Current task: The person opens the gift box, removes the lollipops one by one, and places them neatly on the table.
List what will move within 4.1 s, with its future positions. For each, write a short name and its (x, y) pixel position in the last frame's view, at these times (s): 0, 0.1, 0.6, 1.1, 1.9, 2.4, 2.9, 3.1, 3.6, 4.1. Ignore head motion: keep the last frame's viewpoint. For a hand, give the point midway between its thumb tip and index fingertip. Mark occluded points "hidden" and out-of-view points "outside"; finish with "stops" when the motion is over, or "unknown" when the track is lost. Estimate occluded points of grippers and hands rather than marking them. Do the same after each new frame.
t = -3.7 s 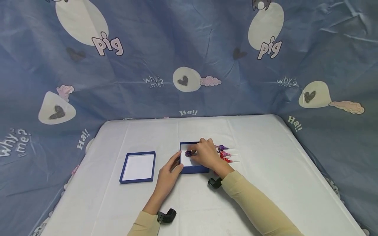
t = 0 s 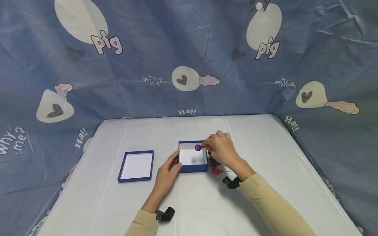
purple lollipop: (198, 147) (200, 148) (211, 150) (220, 151) (226, 159) (226, 164) (225, 166) stops
right hand: (200, 147) (202, 147) (212, 150) (221, 151) (228, 158) (228, 164) (227, 165) stops

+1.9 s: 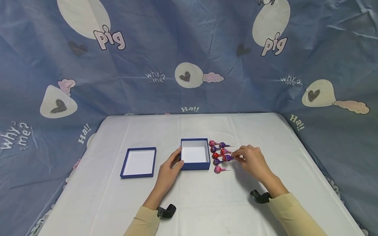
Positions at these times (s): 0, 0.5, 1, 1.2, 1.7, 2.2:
purple lollipop: (229, 158) (229, 163) (228, 165) stops
right hand: (230, 157) (231, 163) (230, 164) stops

